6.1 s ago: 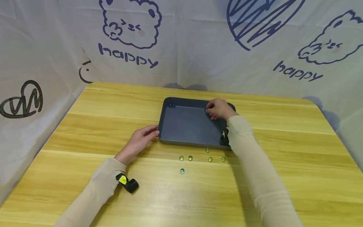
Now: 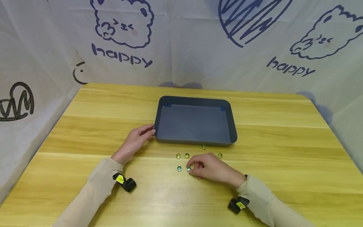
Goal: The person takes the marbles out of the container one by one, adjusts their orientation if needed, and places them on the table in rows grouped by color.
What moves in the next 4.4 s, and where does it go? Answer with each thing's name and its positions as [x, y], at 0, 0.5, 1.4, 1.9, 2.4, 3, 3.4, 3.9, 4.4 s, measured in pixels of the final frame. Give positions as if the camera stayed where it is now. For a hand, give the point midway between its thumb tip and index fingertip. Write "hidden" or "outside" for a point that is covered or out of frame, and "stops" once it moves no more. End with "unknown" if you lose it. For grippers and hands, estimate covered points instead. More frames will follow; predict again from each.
right hand: [186, 167] [186, 167] [187, 167] [186, 168] [189, 165] [189, 167] [186, 169] [187, 168] [196, 159]

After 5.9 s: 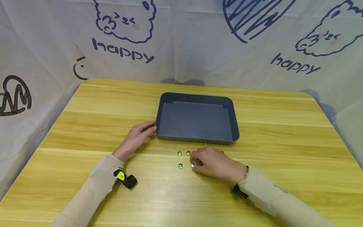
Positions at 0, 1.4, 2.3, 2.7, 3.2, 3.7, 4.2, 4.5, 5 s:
right hand: [190, 164] [192, 164] [190, 163] [193, 163] [195, 142] [204, 97] [199, 95] [182, 94] [171, 99]

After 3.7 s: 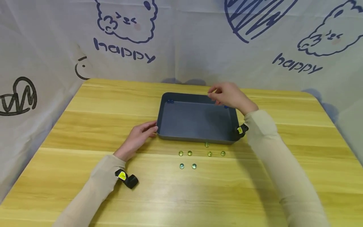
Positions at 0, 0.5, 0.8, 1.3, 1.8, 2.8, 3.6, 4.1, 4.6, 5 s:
blue glass marble: [172, 102] [172, 102] [172, 102] [172, 102] [171, 101] [177, 99] [189, 85] [198, 99] [213, 123] [218, 136]
right hand: [205, 97] [201, 95] [183, 94] [172, 99] [171, 101] [176, 100] [186, 88] [196, 102] [209, 123] [214, 135]

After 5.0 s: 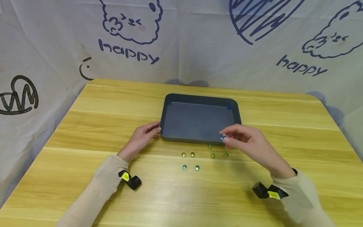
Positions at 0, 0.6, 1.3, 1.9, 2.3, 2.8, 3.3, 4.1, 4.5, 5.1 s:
blue glass marble: [223, 137] [217, 158] [213, 168] stops
right hand: [218, 136] [214, 157] [209, 167] [207, 167] [208, 167] [208, 167] [207, 167] [210, 168] [214, 163] [223, 117]

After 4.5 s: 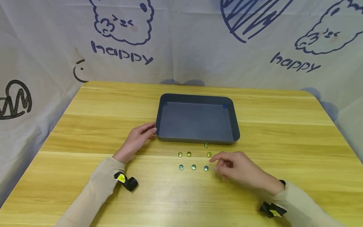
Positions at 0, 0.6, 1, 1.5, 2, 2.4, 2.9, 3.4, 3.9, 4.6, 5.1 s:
right hand: [209, 162] [217, 116] [208, 93] [189, 86] [175, 92] [170, 96] [169, 100] [166, 101] [166, 102] [163, 107] [168, 100]

